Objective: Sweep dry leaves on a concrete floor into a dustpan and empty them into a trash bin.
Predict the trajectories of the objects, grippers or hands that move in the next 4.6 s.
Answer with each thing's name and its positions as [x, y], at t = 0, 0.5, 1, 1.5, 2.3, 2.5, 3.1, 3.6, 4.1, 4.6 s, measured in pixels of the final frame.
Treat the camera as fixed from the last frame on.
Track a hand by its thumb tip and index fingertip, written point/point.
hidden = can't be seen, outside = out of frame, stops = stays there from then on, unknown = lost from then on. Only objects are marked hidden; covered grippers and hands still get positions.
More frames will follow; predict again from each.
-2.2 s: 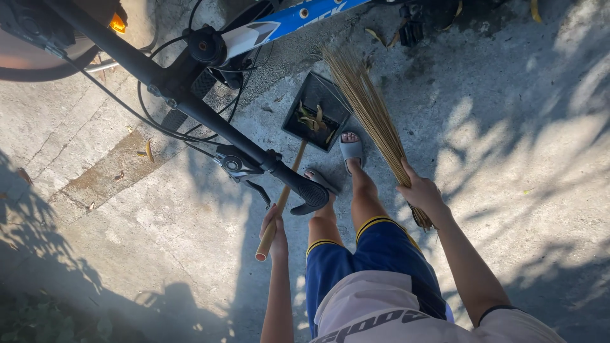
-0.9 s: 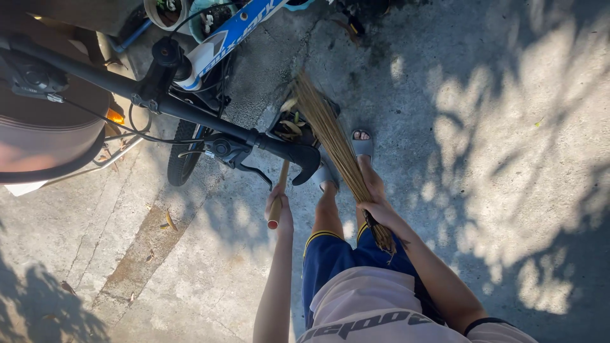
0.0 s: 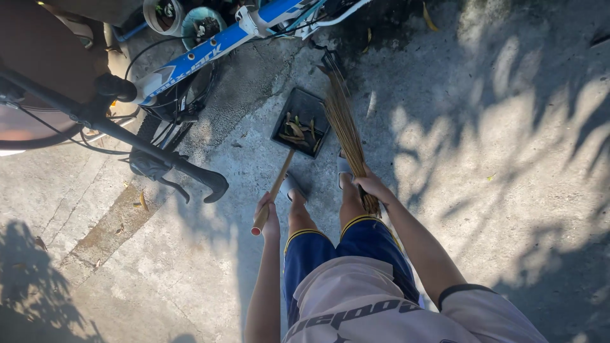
straw stick broom: [349, 138] [293, 97] [325, 103] [384, 140] [370, 155] [394, 113] [417, 100] [516, 21] [456, 77] [545, 56]
black dustpan with long handle: [302, 124] [286, 124] [282, 117] [306, 121] [306, 136] [333, 117] [378, 68] [408, 33] [432, 14] [438, 17]
pile of dry leaves: [299, 131] [287, 131] [279, 124] [300, 127] [298, 145] [323, 128] [370, 76] [401, 46] [416, 22] [429, 27]
left hand: [271, 202]/[270, 195] [273, 207]/[270, 202] [274, 206]/[273, 203] [284, 196]/[282, 190] [286, 178]/[285, 173] [303, 166]/[303, 163] [358, 134]/[357, 129] [376, 115]/[375, 109] [405, 86]/[404, 80] [391, 91]/[391, 87]
right hand: [354, 181]/[357, 158] [324, 141]/[322, 115] [335, 146]/[343, 123] [394, 190]/[401, 167] [380, 197]/[384, 177] [399, 157]/[402, 138] [445, 132]/[435, 115] [526, 74]/[529, 48] [491, 111]/[481, 100] [565, 112]/[559, 93]

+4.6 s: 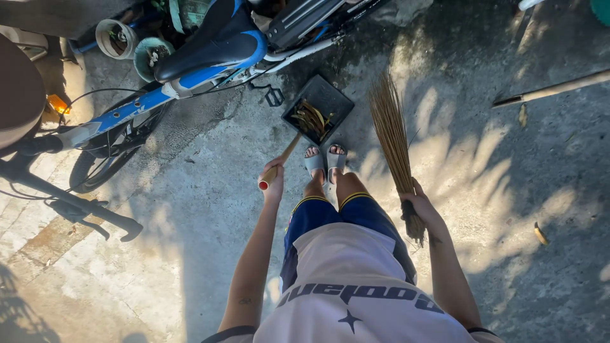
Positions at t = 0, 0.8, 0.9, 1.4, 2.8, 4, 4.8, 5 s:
straw stick broom: [396, 148] [439, 76] [454, 80] [426, 49] outside [502, 23] outside outside
black dustpan with long handle: [317, 111] [385, 87] [393, 85] [413, 68] [440, 27] [456, 6] outside outside
pile of dry leaves: [311, 117] [381, 96] [390, 96] [414, 73] [432, 37] [446, 16] outside outside
left hand: [281, 164]/[281, 161] [349, 169]/[348, 166] [357, 169]/[356, 165] [384, 158]/[381, 152] [401, 120]/[402, 113] [418, 84]/[417, 76] [434, 70]/[432, 61] [437, 62]/[435, 54]
right hand: [402, 194]/[407, 175] [455, 109]/[449, 96] [475, 113]/[466, 98] [449, 88]/[440, 85] [518, 24]/outside [506, 79]/[514, 57] outside outside

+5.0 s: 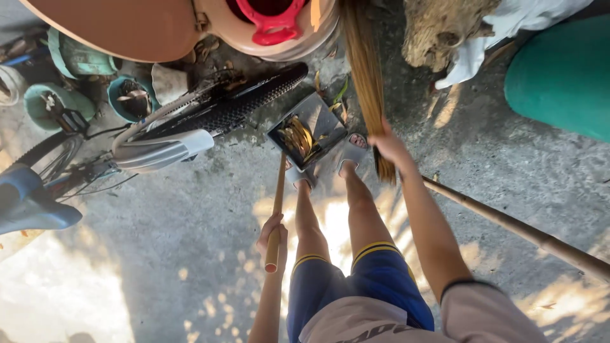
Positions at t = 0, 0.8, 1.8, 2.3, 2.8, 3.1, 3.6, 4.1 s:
straw stick broom: [369, 86] [372, 83] [373, 131] [371, 57] [372, 86] [385, 56] [376, 74] [381, 125]
left hand: [281, 225]/[280, 216] [287, 227]/[287, 218] [292, 223]/[291, 215] [288, 227]/[287, 218] [289, 228]/[288, 219] [289, 230]/[288, 221] [296, 226]/[295, 217] [292, 227]/[291, 217]
right hand: [371, 142]/[380, 111] [367, 127]/[379, 98] [375, 193]/[390, 167] [367, 78]/[379, 49] [369, 121]/[384, 89] [386, 79]/[392, 48] [374, 96]/[386, 66] [385, 184]/[401, 156]

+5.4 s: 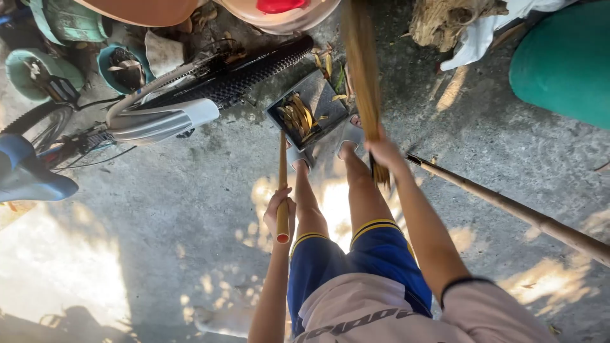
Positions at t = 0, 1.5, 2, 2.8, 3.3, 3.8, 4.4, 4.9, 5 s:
straw stick broom: [366, 91] [359, 102] [343, 140] [373, 166] [427, 174] [399, 194] [392, 174] [391, 175] [372, 186]
black dustpan with long handle: [308, 111] [297, 136] [301, 161] [298, 165] [301, 171] [310, 167] [340, 160] [355, 163] [351, 164]
pile of dry leaves: [296, 116] [287, 142] [295, 170] [290, 173] [292, 178] [301, 173] [330, 163] [345, 166] [344, 168]
left hand: [289, 199]/[289, 190] [276, 216]/[274, 210] [267, 264]/[269, 262] [278, 237]/[277, 233] [292, 233]/[291, 228] [288, 234]/[289, 231] [290, 228]/[293, 227] [312, 223]/[313, 220] [316, 222]/[317, 218]
right hand: [365, 145]/[374, 116] [358, 155]/[366, 133] [360, 197]/[368, 168] [370, 212]/[382, 191] [411, 215]/[423, 196] [397, 244]/[408, 223] [382, 221]/[395, 202] [378, 214]/[386, 197] [369, 229]/[375, 209]

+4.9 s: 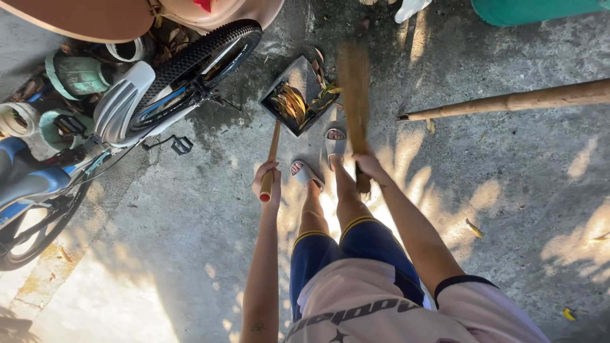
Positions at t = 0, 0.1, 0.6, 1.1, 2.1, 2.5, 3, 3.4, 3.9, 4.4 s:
straw stick broom: [356, 114] [339, 130] [394, 85] [348, 139] [331, 86] [309, 125] [289, 105] [306, 140] [287, 161] [346, 151]
black dustpan with long handle: [298, 96] [292, 96] [280, 111] [271, 117] [248, 138] [229, 150] [227, 153] [223, 159] [220, 167] [207, 176]
pile of dry leaves: [290, 102] [287, 102] [272, 115] [269, 121] [243, 146] [231, 159] [227, 163] [224, 164] [220, 174] [201, 180]
left hand: [276, 167]/[275, 163] [279, 164]/[277, 160] [285, 160]/[281, 154] [286, 160]/[281, 154] [261, 189]/[259, 187] [255, 204]/[251, 201] [252, 198]/[249, 197] [252, 197]/[248, 196] [248, 207]/[244, 204] [201, 225]/[199, 221]
right hand: [355, 157]/[360, 139] [348, 173]/[351, 154] [391, 129]/[394, 111] [380, 178]/[379, 159] [360, 126]/[356, 102] [336, 151]/[331, 135] [310, 135]/[306, 116] [354, 168]/[341, 143] [324, 188]/[319, 172] [344, 180]/[346, 178]

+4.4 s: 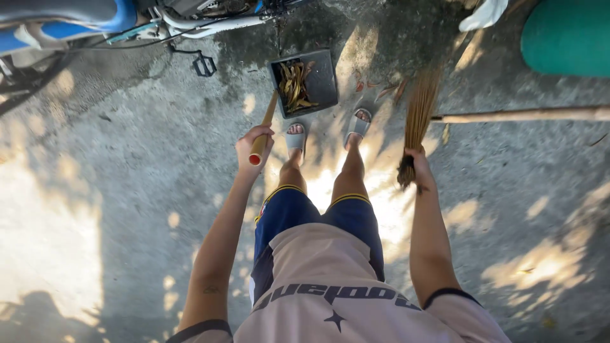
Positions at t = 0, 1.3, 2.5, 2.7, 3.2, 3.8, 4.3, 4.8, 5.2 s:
straw stick broom: [418, 119] [374, 183] [457, 224] [462, 220] [475, 234] [566, 228] outside outside outside
black dustpan with long handle: [304, 84] [358, 124] [482, 193] [486, 197] [501, 207] [579, 215] outside outside outside
pile of dry leaves: [295, 86] [352, 125] [479, 193] [481, 197] [498, 207] [577, 212] outside outside outside
left hand: [272, 137]/[272, 131] [311, 153]/[313, 149] [440, 215]/[444, 212] [443, 215]/[446, 212] [459, 213]/[462, 210] [533, 210]/[535, 209] [579, 206]/[581, 205] [608, 187]/[608, 184] [603, 181]/[600, 176]
right hand: [405, 147]/[404, 147] [359, 219]/[366, 206] [449, 258]/[448, 247] [441, 246]/[440, 236] [460, 266]/[461, 253] [547, 259]/[545, 243] outside outside outside

